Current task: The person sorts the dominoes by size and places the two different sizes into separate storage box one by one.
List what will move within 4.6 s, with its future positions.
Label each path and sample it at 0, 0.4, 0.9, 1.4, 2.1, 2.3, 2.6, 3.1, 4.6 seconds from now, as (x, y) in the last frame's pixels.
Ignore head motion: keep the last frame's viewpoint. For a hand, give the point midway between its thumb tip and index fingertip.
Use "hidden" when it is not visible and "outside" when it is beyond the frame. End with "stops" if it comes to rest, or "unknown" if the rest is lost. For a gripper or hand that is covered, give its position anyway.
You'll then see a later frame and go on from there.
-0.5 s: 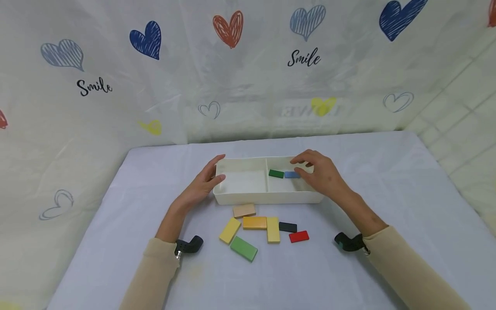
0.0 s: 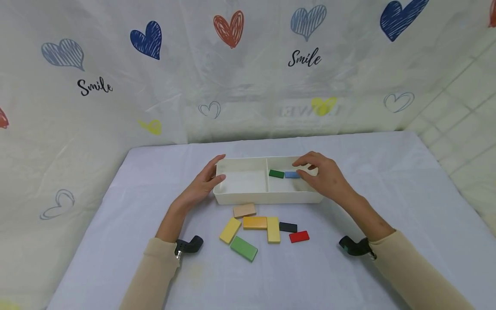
right hand: (302, 170) (305, 170) (306, 174) (308, 176) (304, 185) (303, 189) (302, 193) (301, 199) (302, 220)

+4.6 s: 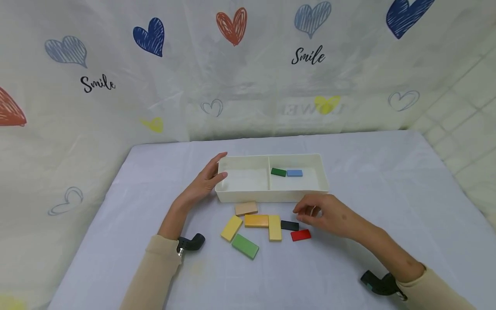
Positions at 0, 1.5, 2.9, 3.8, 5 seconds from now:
small red domino: (301, 235) (299, 240) (298, 220) (306, 192) (314, 173)
right hand: (304, 219) (302, 243) (304, 224) (311, 195) (319, 174)

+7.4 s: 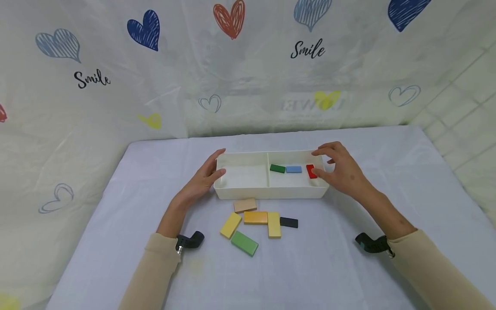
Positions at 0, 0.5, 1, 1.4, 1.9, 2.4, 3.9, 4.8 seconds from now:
right hand: (321, 163) (318, 165) (316, 169) (314, 171) (311, 176) (309, 181) (301, 196) (297, 205)

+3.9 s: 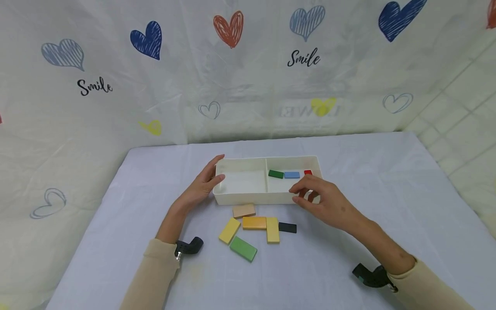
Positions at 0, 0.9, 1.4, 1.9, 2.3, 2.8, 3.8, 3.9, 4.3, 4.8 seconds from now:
small black domino: (288, 227) (288, 227) (288, 227) (288, 227) (288, 227) (287, 227) (287, 223) (287, 222) (286, 217) (286, 214)
right hand: (300, 199) (296, 208) (293, 215) (292, 223) (293, 225) (291, 230) (291, 226) (291, 225) (290, 220) (290, 218)

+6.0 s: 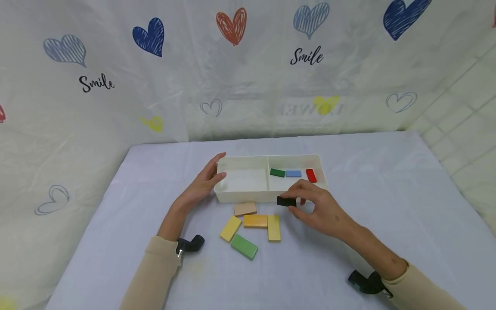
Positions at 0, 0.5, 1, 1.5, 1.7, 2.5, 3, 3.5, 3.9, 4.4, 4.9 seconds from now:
small black domino: (287, 201) (289, 196) (288, 191) (289, 186) (289, 185) (288, 181) (288, 178) (290, 175) (286, 185) stops
right hand: (292, 205) (294, 201) (296, 196) (296, 191) (296, 189) (295, 184) (296, 180) (297, 176) (297, 175) (297, 176) (295, 181)

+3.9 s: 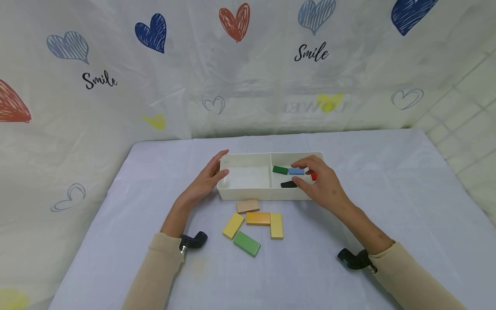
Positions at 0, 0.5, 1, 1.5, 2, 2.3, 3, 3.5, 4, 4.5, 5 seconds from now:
right hand: (300, 174) (300, 175) (298, 180) (295, 186) (294, 189) (293, 192) (290, 201) (286, 207) (284, 214) (282, 219) (280, 224)

